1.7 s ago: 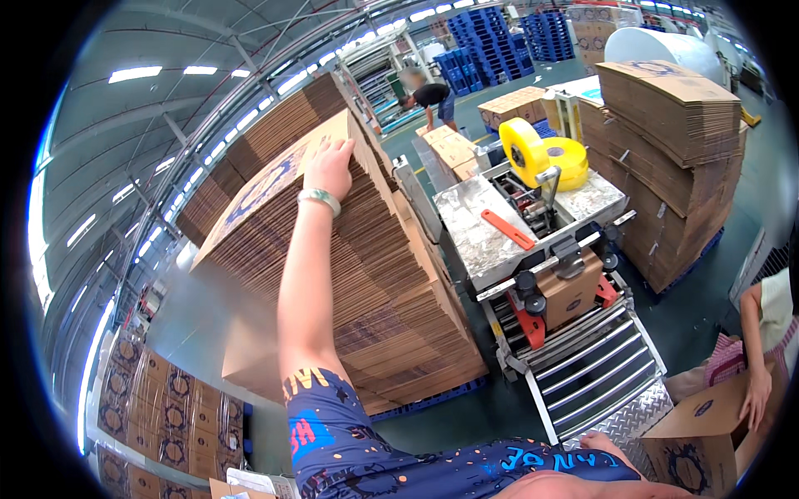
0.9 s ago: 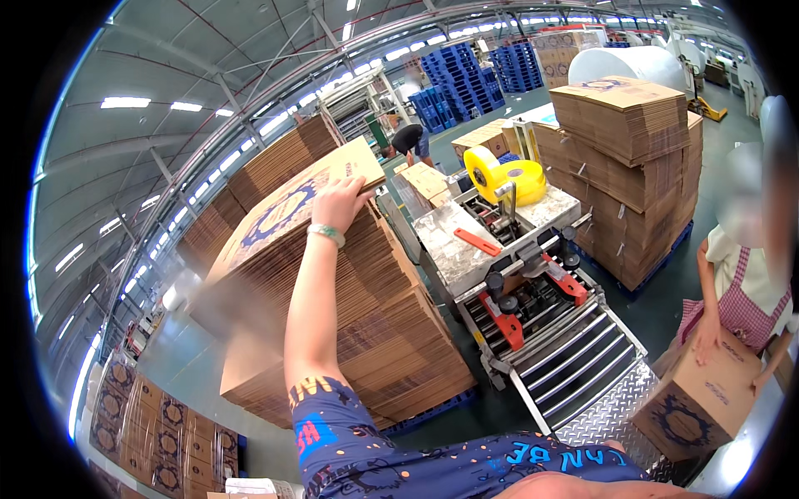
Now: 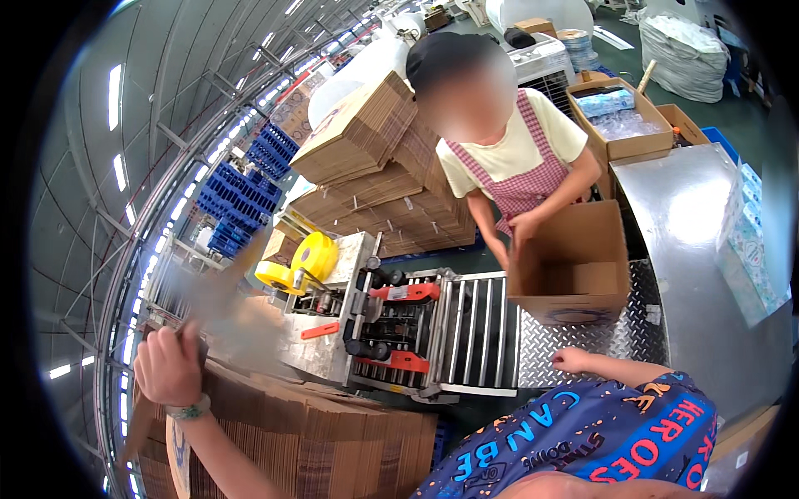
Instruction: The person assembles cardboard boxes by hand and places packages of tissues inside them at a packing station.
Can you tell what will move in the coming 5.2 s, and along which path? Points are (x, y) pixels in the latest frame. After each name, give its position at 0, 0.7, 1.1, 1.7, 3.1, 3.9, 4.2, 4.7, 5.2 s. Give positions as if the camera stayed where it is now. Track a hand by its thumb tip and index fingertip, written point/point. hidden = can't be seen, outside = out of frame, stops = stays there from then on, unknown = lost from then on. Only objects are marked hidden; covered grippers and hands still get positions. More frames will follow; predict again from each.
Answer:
brown printed cardboard box: (222, 289) (546, 335) (558, 343) (618, 341) (529, 358) (602, 331) (602, 324) (600, 338) (600, 338)
left hand: (190, 320)/(171, 339) (433, 320)/(422, 320) (501, 325)/(455, 325) (557, 382)/(550, 328) (431, 362)/(446, 368) (552, 355)/(544, 339) (512, 355)/(504, 360) (641, 300)/(649, 289) (701, 313)/(721, 294)
right hand: (552, 368)/(551, 361) (615, 345)/(624, 335) (606, 334)/(604, 333) (657, 312)/(671, 278) (603, 340)/(612, 345) (632, 330)/(638, 306) (664, 318)/(671, 299) (730, 264)/(744, 236) (736, 251)/(756, 235)

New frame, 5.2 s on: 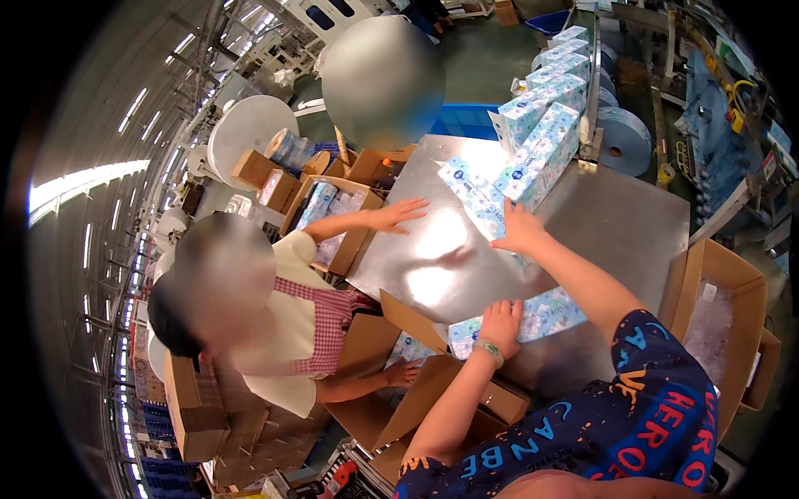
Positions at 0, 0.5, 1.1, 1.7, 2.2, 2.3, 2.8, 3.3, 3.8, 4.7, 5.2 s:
blue floral tissue pack: (518, 321) (405, 460) (451, 469) (487, 438) (479, 443) (484, 442) (507, 406) (501, 421) (501, 421) hidden hidden
blue floral tissue pack: (476, 197) (539, 323) (459, 361) (415, 446) (483, 416) (495, 410) (480, 409) stops
blue floral tissue pack: hidden hidden (486, 221) (486, 221) (486, 221) (486, 221) (514, 182) (499, 203) (505, 298) (502, 381) (483, 435)
blue floral tissue pack: hidden hidden hidden hidden (501, 166) (501, 166) (501, 166) (501, 166) (501, 166) (514, 193) (554, 295)
left hand: (515, 336)/(519, 302) (431, 449)/(404, 427) (491, 448)/(481, 427) (514, 431)/(507, 413) (502, 465)/(497, 449) (500, 463)/(492, 449) (496, 428)/(489, 417) (482, 379)/(482, 372) (499, 321)/(483, 289) (485, 391)/(490, 361) (486, 450)/(465, 429)
right hand: (500, 244)/(510, 201) (589, 324)/(562, 277) (505, 371)/(470, 337) (462, 427)/(418, 425) (486, 414)/(477, 413) (499, 412)/(490, 405) (541, 204)/(542, 178) (529, 224)/(519, 183) (538, 301)/(515, 271) (559, 229)/(555, 182) (539, 311)/(510, 270)

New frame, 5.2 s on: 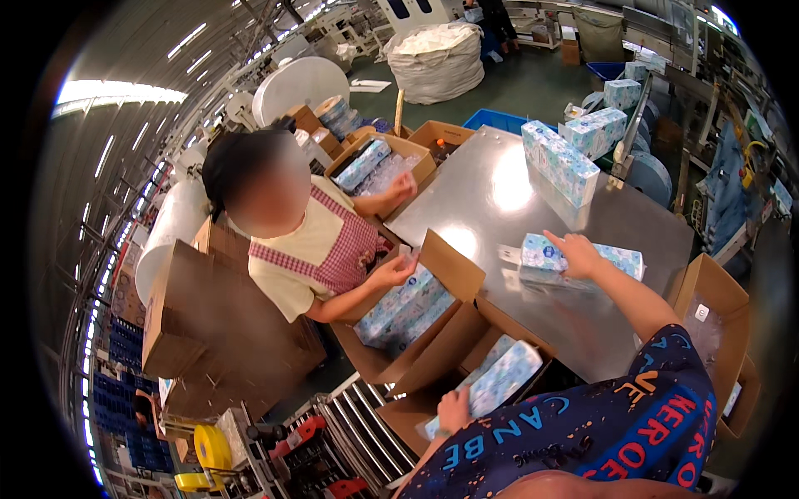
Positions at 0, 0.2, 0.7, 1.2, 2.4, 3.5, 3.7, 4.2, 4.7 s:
blue floral tissue pack: (492, 384) (517, 381) (506, 394) (503, 390) (503, 390) (499, 397) (502, 395) (514, 382) (514, 382)
blue floral tissue pack: (581, 261) (502, 280) (469, 370) (468, 362) stops
blue floral tissue pack: hidden hidden hidden hidden (545, 185) (545, 185) (545, 185) (531, 200) (518, 255)
left hand: (482, 412)/(468, 384) (503, 409)/(496, 381) (508, 412)/(499, 387) (481, 384)/(464, 371) (497, 378)/(497, 369) (473, 421)/(464, 413) (478, 414)/(470, 404) (492, 377)/(488, 365) (510, 276)/(504, 240)
right hand: (564, 275)/(549, 232) (522, 295)/(503, 247) (456, 383)/(430, 393) (573, 298)/(567, 286) (640, 329)/(632, 331) (518, 381)/(518, 373) (517, 380)/(514, 371) (546, 222)/(542, 192) (534, 217)/(536, 185)

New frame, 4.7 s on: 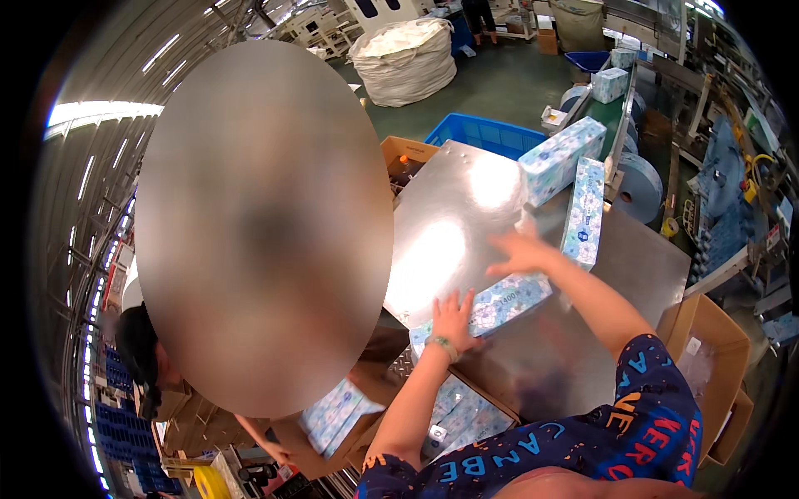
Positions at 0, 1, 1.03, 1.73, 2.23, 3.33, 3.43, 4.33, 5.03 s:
brown printed cardboard box: (456, 418) (456, 418) (456, 418) (456, 418) (426, 447) (342, 485) (344, 486) (329, 481) outside
blue floral tissue pack: (484, 312) (420, 450) (432, 449) (431, 455) (339, 494) (339, 494) (339, 494) hidden hidden
blue floral tissue pack: (583, 212) (472, 360) (445, 378) (424, 414) (345, 464) (345, 464) (345, 464) hidden hidden
left hand: (478, 331)/(470, 293) (441, 457)/(420, 435) (447, 456)/(430, 432) (433, 439)/(405, 424) (428, 451)/(409, 441) outside/(352, 487) (365, 494)/(332, 477) (364, 476)/(340, 469) (312, 489)/(301, 487)
right hand: (505, 262)/(508, 221) (521, 333)/(500, 304) (509, 342)/(486, 320) (443, 421)/(425, 401) (441, 394)/(429, 381) (362, 480)/(362, 462) (366, 478)/(365, 459) (377, 442)/(385, 425) (319, 465)/(322, 449)

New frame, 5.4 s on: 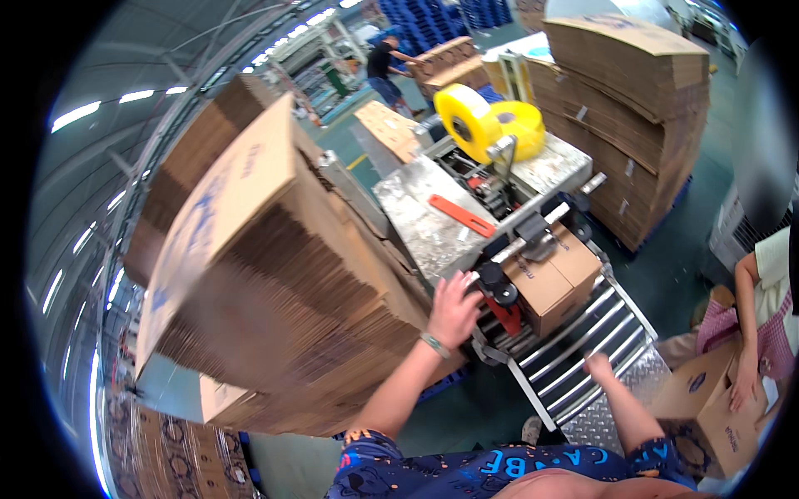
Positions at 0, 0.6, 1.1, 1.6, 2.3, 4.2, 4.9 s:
brown printed cardboard box: (215, 215) (201, 226) (649, 444) (623, 428) outside (656, 473) (630, 452)
left hand: (476, 312)/(481, 295) (230, 232)/(213, 240) unknown
right hand: (587, 354)/(586, 366) (588, 423)/(588, 424) (632, 498)/(676, 463) outside unknown

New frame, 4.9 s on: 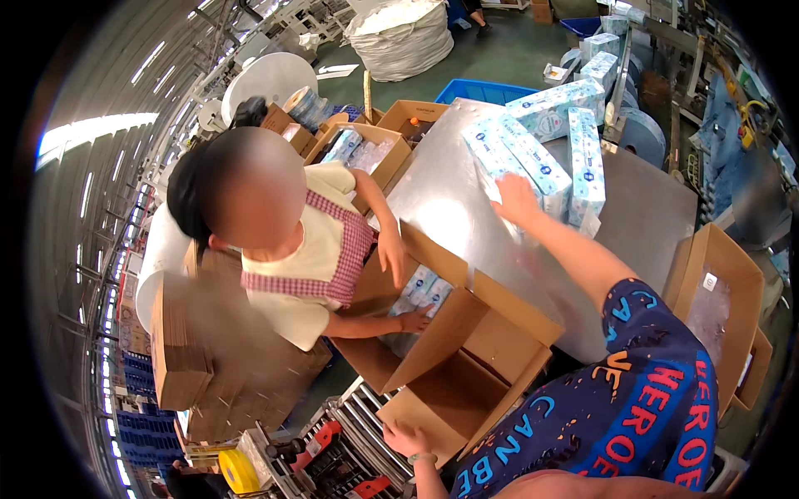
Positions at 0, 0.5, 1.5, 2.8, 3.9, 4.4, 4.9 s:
blue floral tissue pack: (497, 168) (527, 245) (486, 385) (519, 371) hidden hidden hidden
blue floral tissue pack: (586, 168) (586, 168) (607, 231) (498, 356) hidden hidden hidden
blue floral tissue pack: hidden (586, 56) (586, 56) (549, 137) (468, 301) (496, 405) (498, 391)
blue floral tissue pack: hidden (582, 134) (582, 134) (582, 134) (591, 254) (364, 428) (460, 355)
left hand: (416, 427)/(395, 420) (528, 287)/(530, 252) (471, 416)/(458, 391) (484, 357)/(482, 348) (458, 371)/(426, 338) (514, 404)/(499, 373) (508, 398)/(501, 384)
right hand: (498, 203)/(500, 182) (576, 271)/(552, 242) (601, 240)/(598, 190) (536, 179)/(532, 178) (570, 271)/(561, 226) (467, 399)/(420, 376) (456, 369)/(436, 373)

